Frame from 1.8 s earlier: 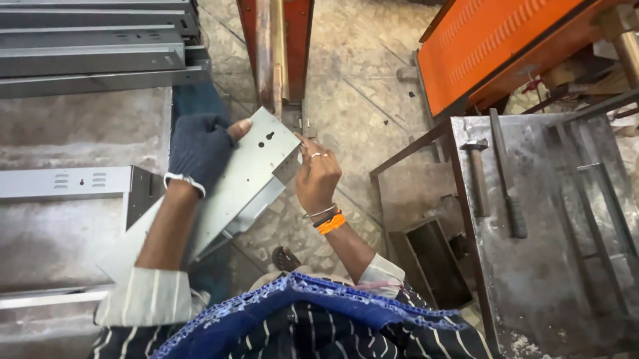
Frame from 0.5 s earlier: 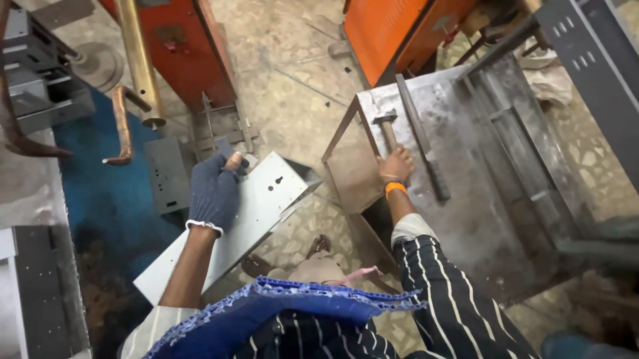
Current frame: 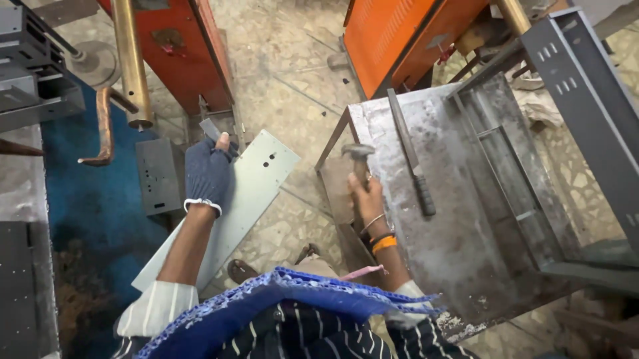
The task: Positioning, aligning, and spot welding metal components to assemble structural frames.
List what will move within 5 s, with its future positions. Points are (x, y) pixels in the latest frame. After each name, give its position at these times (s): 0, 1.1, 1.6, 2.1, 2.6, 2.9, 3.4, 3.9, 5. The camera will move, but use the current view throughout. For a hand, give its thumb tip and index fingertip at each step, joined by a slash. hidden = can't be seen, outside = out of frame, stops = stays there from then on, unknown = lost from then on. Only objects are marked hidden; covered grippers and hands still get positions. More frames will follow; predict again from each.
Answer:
grey sheet-metal frame with vent slots: (232, 209) (227, 227) (212, 232) (198, 239) (207, 238) (236, 234) (249, 244) (259, 220) (511, 204)
hammer with wooden handle: (362, 175) (325, 179) (294, 215) (324, 175) (326, 185) (372, 147) (371, 161) stops
small flat metal strip: (214, 133) (210, 144) (198, 141) (191, 145) (194, 150) (198, 153) (248, 152) (255, 115) (336, 123)
left hand: (225, 134)/(230, 150) (222, 142)/(225, 158) (214, 145)/(217, 159) (202, 149)/(205, 164) (208, 156)/(208, 169) (212, 157)/(206, 175) (257, 159)/(250, 173) (264, 129)/(251, 140) (346, 124)/(339, 147)
right hand: (355, 175)/(353, 184) (317, 183)/(329, 162) (290, 219)/(301, 195) (326, 175)/(320, 184) (323, 186)/(326, 179) (365, 167)/(374, 140) (310, 222)/(307, 185) (296, 227)/(314, 230) (486, 123)/(517, 127)

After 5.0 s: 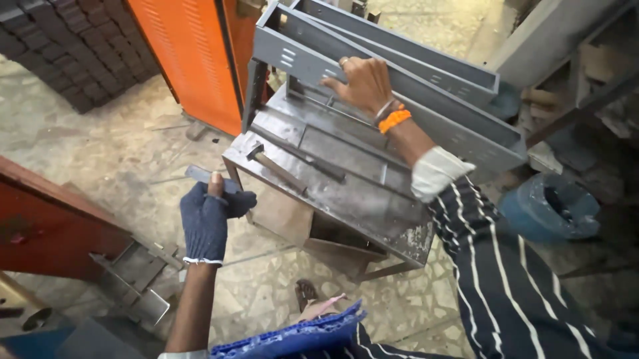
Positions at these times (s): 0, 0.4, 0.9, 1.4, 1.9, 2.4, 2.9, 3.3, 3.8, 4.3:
grey sheet-metal frame with vent slots: (384, 125) (398, 103) (400, 105) (398, 103) (251, 179) stops
small flat metal strip: (208, 177) (215, 178) (233, 190) (205, 204) (137, 221) (66, 295) (72, 328) (94, 302) (114, 292) (159, 262)
left hand: (215, 173)/(229, 191) (220, 174)/(236, 189) (234, 184)/(250, 197) (215, 202)/(225, 204) (111, 220)/(155, 224) (53, 322)/(82, 320) outside outside (107, 354)/(102, 354) (183, 291)/(167, 273)
right hand: (320, 84)/(343, 70) (333, 81)/(344, 55) (336, 71)/(348, 58) (326, 68)/(333, 42) (158, 196)/(144, 206) (50, 280)/(54, 285) (56, 334)/(72, 327) (84, 311)/(97, 306) (113, 310)/(134, 305) (146, 279)/(163, 263)

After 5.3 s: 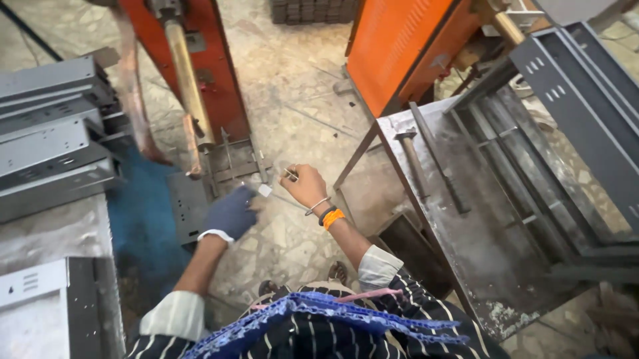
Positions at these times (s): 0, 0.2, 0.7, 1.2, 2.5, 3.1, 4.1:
small flat metal strip: (291, 175) (286, 183) (291, 194) (326, 192) (360, 180) (268, 179) (249, 204)
grey sheet-metal frame with vent slots: (50, 309) (50, 309) (40, 326) (158, 285) (438, 225) outside (31, 295)
left hand: (256, 210)/(252, 194) (169, 244)/(164, 230) (133, 286)/(118, 282) (273, 231)/(265, 230) (359, 234)/(343, 214) (257, 223)/(248, 207) (238, 214)/(256, 226)
right hand: (281, 180)/(286, 176) (278, 186)/(280, 183) (284, 194)/(281, 199) (316, 195)/(317, 199) (347, 193)/(336, 181) (254, 188)/(247, 190) (234, 199)/(231, 159)

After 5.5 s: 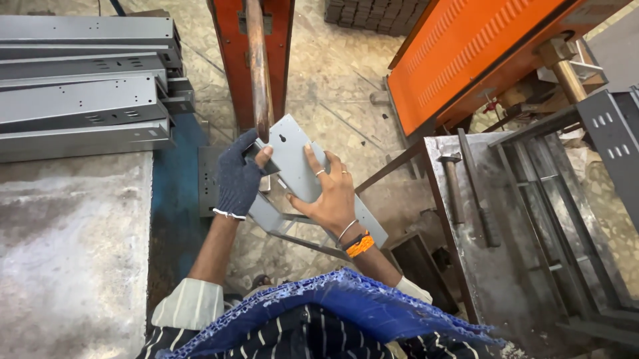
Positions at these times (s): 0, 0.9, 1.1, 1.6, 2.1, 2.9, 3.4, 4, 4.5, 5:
grey sheet-metal frame with vent slots: (305, 189) (302, 191) (302, 189) (305, 189) (314, 191) stops
left hand: (271, 149)/(259, 134) (267, 144)/(255, 114) (262, 143)/(262, 126) (258, 144)/(260, 132) (259, 145)/(258, 134) (249, 141)/(253, 131) (251, 138)/(255, 129) (279, 164)/(251, 134) (260, 148)/(254, 132) (266, 155)/(255, 134)
right hand: (290, 199)/(307, 146) (287, 197)/(306, 139) (289, 193)/(306, 137) (289, 196)/(299, 136) (293, 197)/(294, 139) (288, 199)/(287, 144) (289, 197)/(290, 140) (292, 200)/(291, 143) stops

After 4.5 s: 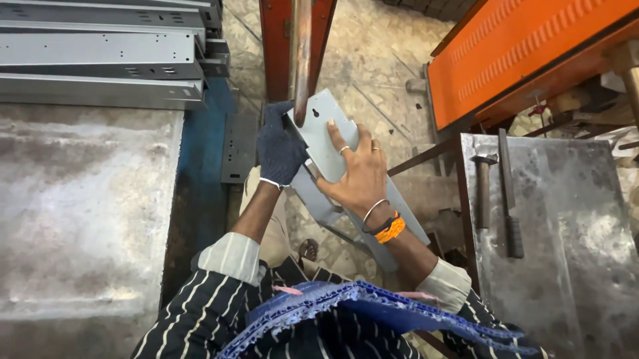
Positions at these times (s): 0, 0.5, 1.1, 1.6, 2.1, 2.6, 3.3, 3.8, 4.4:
grey sheet-metal frame with vent slots: (344, 179) (345, 176) (344, 165) (346, 163) (366, 152) (371, 151) (354, 173) (340, 179) (378, 200)
left hand: (291, 124)/(287, 106) (296, 132)/(288, 109) (312, 123)/(287, 95) (295, 116)/(283, 95) (324, 145)/(292, 114) (327, 147)/(288, 119) (320, 155)/(301, 113) (321, 160)/(314, 115) (314, 164)/(317, 132)
right hand: (318, 178)/(329, 121) (320, 177)/(330, 121) (315, 163)/(327, 107) (317, 161)/(327, 104) (339, 160)/(332, 110) (346, 165)/(331, 116) (332, 182)/(338, 127) (327, 183)/(371, 132) (350, 196)/(379, 137)

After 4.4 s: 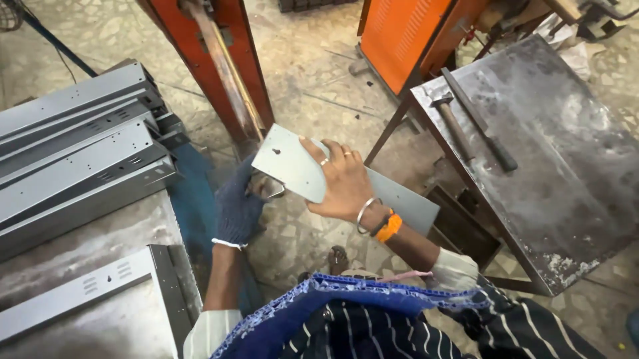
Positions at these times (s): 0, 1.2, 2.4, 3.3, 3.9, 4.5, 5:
small flat metal strip: hidden hidden (342, 166) (178, 208) (219, 206) (236, 202) (213, 190)
grey sheet-metal frame with vent slots: (334, 189) (358, 206) (305, 216) (301, 225) (297, 247) (273, 281) (235, 252)
left hand: (266, 183)/(253, 154) (270, 184)/(276, 190) (330, 184)/(330, 172) (145, 218)/(161, 224) (204, 219)/(221, 228) (223, 215)/(240, 227) (190, 197)/(205, 207)
right hand: (309, 197)/(305, 136) (414, 215)/(409, 147) (341, 212)/(348, 208) (360, 217)/(368, 201) (362, 213)/(371, 205) (310, 213)/(294, 200) (262, 231)/(263, 168)

